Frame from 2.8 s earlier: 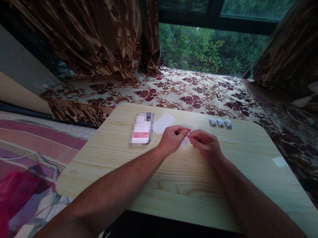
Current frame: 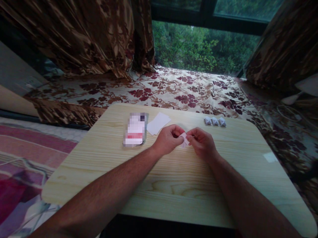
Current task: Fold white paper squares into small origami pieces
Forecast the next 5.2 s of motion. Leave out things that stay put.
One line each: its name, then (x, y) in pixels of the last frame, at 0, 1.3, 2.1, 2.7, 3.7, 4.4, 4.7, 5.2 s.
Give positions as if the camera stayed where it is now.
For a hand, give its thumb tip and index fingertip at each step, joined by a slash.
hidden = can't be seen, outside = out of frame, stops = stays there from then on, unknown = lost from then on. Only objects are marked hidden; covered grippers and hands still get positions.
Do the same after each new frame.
left hand: (186, 138)/(184, 134) (186, 138)/(184, 135) (186, 139)/(185, 135) (187, 138)/(185, 136) (183, 133)/(181, 138) stops

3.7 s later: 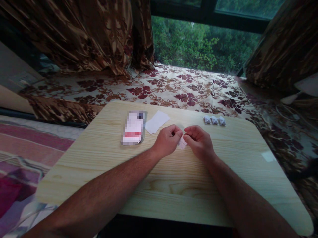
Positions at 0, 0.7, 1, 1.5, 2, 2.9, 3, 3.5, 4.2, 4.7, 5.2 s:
right hand: (183, 136)/(185, 132) (185, 139)/(186, 141) (185, 138)/(185, 141) (183, 138)/(185, 142) (183, 140)/(185, 142) (184, 140)/(187, 144) stops

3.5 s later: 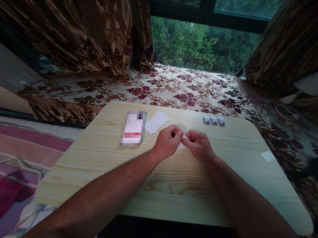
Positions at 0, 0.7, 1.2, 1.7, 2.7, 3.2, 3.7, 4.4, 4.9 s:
small folded white paper: (182, 141) (182, 142) (182, 142) (182, 142) (184, 138) (184, 137) (185, 134) (182, 130) (182, 130)
left hand: (182, 132)/(181, 136) (182, 133)/(181, 137) (182, 133)/(180, 137) (182, 132)/(181, 137) (181, 135)/(181, 132) (183, 133)/(182, 133) (185, 138)/(185, 133) (184, 134)/(182, 132) (185, 135)/(183, 128)
right hand: (182, 139)/(186, 144) (183, 138)/(185, 144) (184, 137)/(185, 144) (183, 139)/(186, 144) (184, 138)/(186, 142) (184, 137)/(186, 141) (189, 132)/(189, 133) (187, 132)/(190, 133) (187, 133)/(190, 129)

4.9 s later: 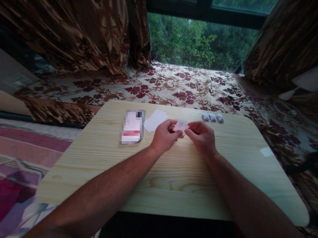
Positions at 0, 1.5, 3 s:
right hand: (185, 130)/(189, 127) (186, 134)/(181, 134) (184, 132)/(186, 137)

